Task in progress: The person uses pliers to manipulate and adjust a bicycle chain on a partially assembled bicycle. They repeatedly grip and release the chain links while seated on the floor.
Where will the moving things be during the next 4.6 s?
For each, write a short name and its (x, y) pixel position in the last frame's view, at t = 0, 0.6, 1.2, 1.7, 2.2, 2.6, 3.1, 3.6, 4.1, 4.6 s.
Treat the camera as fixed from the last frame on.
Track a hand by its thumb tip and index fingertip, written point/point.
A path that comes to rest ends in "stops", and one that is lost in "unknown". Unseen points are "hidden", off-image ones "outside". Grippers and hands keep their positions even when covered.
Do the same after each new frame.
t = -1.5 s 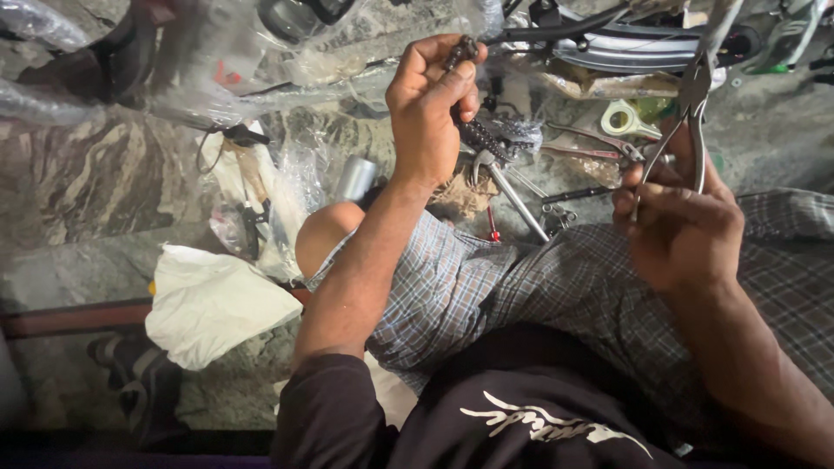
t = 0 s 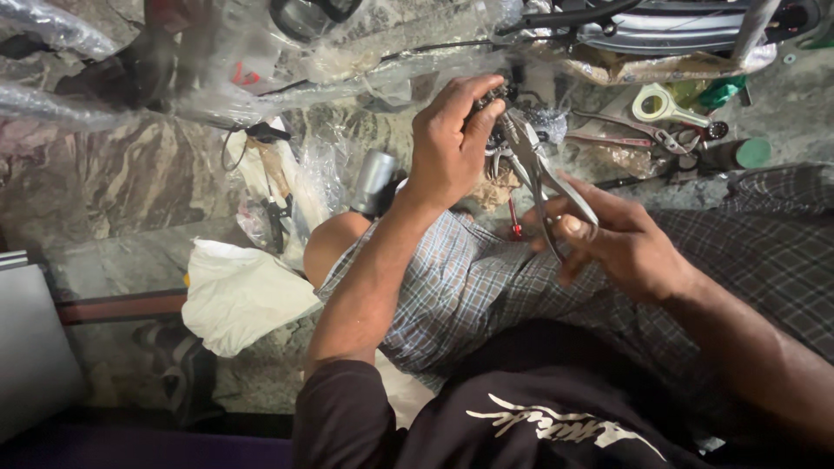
metal pliers: (537, 169) (541, 157) (544, 147) (552, 152) (590, 125) (645, 110) (623, 59) (580, 59) stops
bicycle chain: (494, 99) (497, 109) (497, 106) (503, 114) (491, 86) (503, 85) (530, 34) (541, 44) (538, 49) (538, 52)
left hand: (498, 106)/(495, 79) (498, 115)/(500, 93) (494, 113)/(496, 91) (506, 117)/(509, 97) (495, 88)/(494, 62) (512, 84)/(508, 66) (544, 32)/(537, 12) (534, 34)/(538, 24) (533, 51)/(542, 24) (538, 51)/(542, 30)
right hand: (564, 222)/(544, 174) (567, 208)/(560, 159) (562, 203)/(568, 153) (583, 199)/(585, 160) (573, 190)/(568, 172) (599, 124)/(604, 107) (577, 60)/(584, 38) (552, 53)/(555, 22) (550, 43)/(560, 32) (551, 45)/(560, 37)

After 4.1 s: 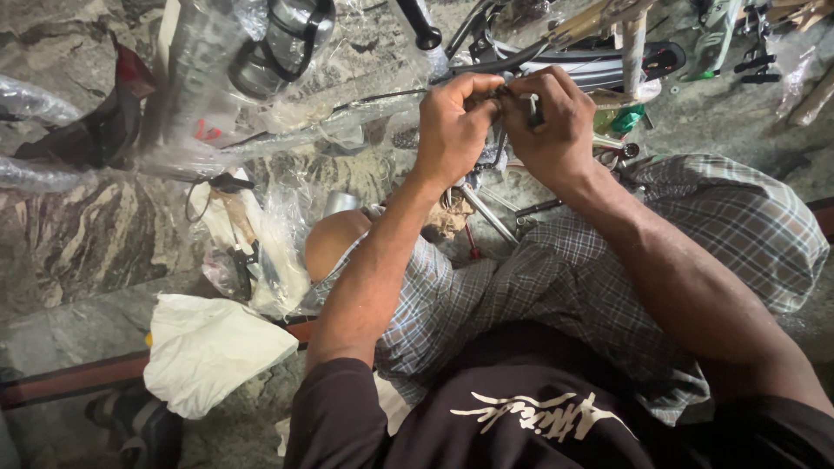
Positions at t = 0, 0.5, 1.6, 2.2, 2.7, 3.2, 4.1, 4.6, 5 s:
metal pliers: (534, 112) (535, 113) (538, 106) (552, 105) (547, 107) (545, 107) (570, 123) (589, 102) (598, 93)
bicycle chain: (499, 102) (499, 105) (504, 96) (527, 86) (525, 85) (520, 86) (522, 99) (539, 105) (555, 115)
left hand: (495, 104)/(501, 83) (499, 104)/(501, 88) (502, 96)/(507, 77) (520, 77)/(529, 60) (515, 84)/(521, 69) (512, 84)/(516, 71) (512, 108)/(518, 87) (532, 75)/(539, 52) (550, 70)/(533, 61)
right hand: (509, 97)/(516, 88) (509, 98)/(516, 92) (519, 89)/(518, 81) (531, 88)/(539, 69) (527, 92)/(536, 74) (523, 95)/(533, 74) (539, 99)/(546, 90) (550, 68)/(542, 67) (565, 53)/(561, 62)

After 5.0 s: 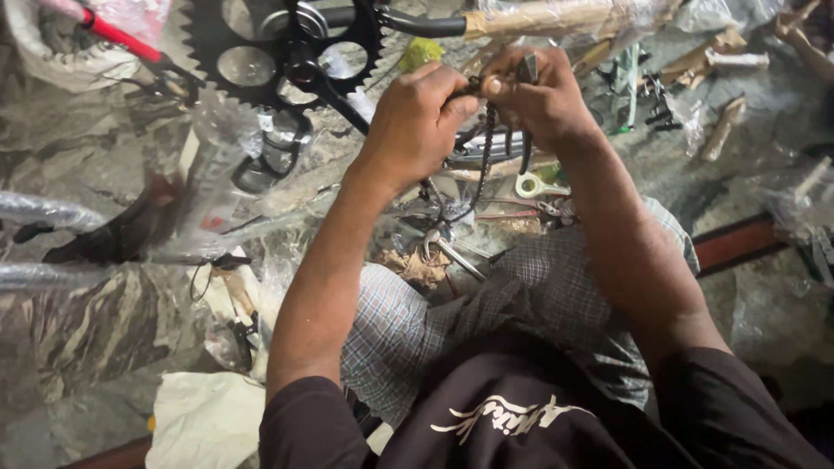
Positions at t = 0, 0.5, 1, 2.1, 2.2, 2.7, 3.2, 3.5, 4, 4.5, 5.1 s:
metal pliers: (524, 115) (489, 101) (512, 63) (516, 58) (514, 60) (514, 68) (508, 74) (507, 73) (503, 76) (510, 73) (505, 64)
bicycle chain: (489, 137) (464, 151) (487, 106) (488, 103) (485, 105) (477, 110) (463, 118) (463, 114) (456, 117) (455, 123) (459, 124)
left hand: (475, 98)/(461, 93) outside outside outside outside outside outside outside outside/(491, 3) outside/(491, 2) outside
right hand: (488, 83)/(488, 91) (496, 25)/(496, 34) outside outside outside outside outside/(501, 1) outside/(512, 3) outside (508, 7)/outside (506, 12)/outside

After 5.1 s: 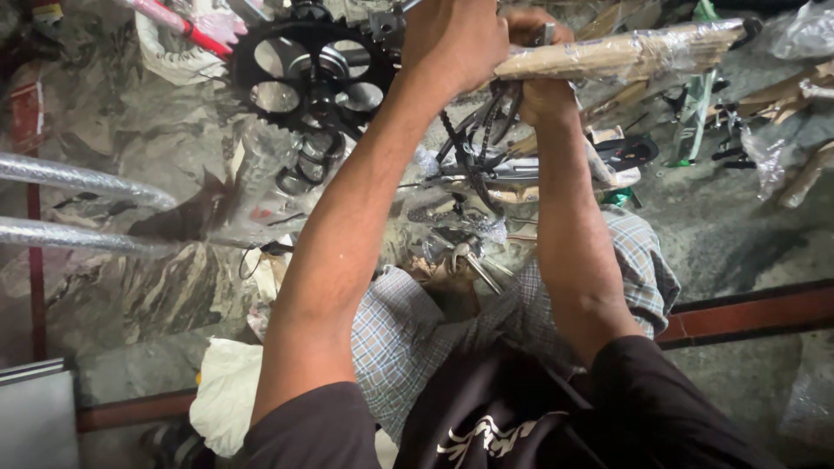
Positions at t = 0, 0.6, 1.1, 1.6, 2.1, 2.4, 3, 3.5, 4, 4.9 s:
metal pliers: (516, 96) (531, 177) (495, 181) (499, 181) (511, 168) (507, 168) (497, 153) (504, 142) (503, 177) (502, 186)
bicycle chain: (469, 154) (474, 98) (460, 118) (467, 107) (473, 113) (471, 116) (478, 113) (474, 122) (478, 119) (479, 126)
left hand: (500, 23)/(486, 19) (446, 145)/(442, 139) (451, 138)/(442, 126) (457, 141)/(447, 126) (463, 150)/(454, 126) (463, 147)/(455, 126) (466, 147)/(458, 121) (472, 145)/(464, 124) (469, 145)/(474, 133) (463, 145)/(472, 131)
right hand: (514, 49)/(513, 27) (516, 116)/(514, 124) (470, 124)/(468, 138) (468, 125)/(465, 134) (471, 131)/(477, 142) (468, 135)/(472, 141) (470, 132)/(478, 140) (483, 119)/(491, 127) (487, 115)/(490, 127) (485, 137)/(487, 139)

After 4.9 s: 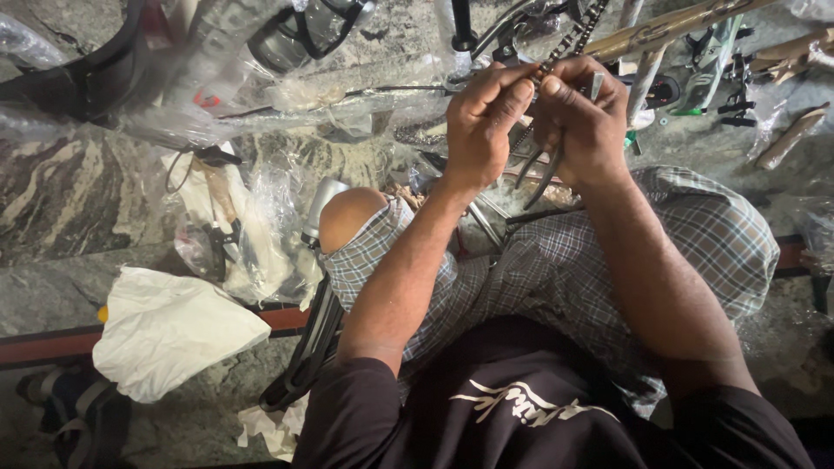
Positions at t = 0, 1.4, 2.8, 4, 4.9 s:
metal pliers: (559, 141) (575, 129) (559, 130) (556, 133) (581, 103)

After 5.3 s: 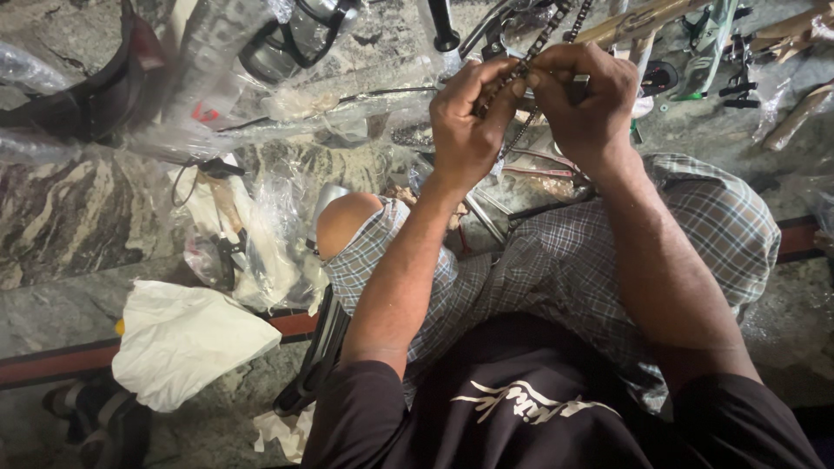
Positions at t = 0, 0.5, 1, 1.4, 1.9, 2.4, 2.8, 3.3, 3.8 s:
metal pliers: (577, 91) (553, 123) (556, 125) (562, 117) (559, 111) (560, 116) (545, 171) (522, 168) (552, 136)
bicycle chain: (529, 60) (532, 57) (532, 55) (537, 50) (538, 50) (534, 38) (550, 51) (544, 40) (522, 26)
left hand: (520, 81)/(519, 69) (520, 78)/(521, 56) (520, 75)/(518, 49) (522, 78)/(520, 52) (527, 73)/(526, 41) (523, 58)/(517, 35) (504, 47)/(500, 27) (491, 57)/(489, 45) (498, 68)/(497, 55)
right hand: (536, 72)/(545, 69) (548, 65)/(546, 68) (546, 62)/(544, 68) (548, 58)/(541, 49) (544, 53)/(539, 46) (561, 48)/(547, 54) (509, 127)/(507, 141) (505, 126)/(490, 120) (541, 91)/(526, 65)

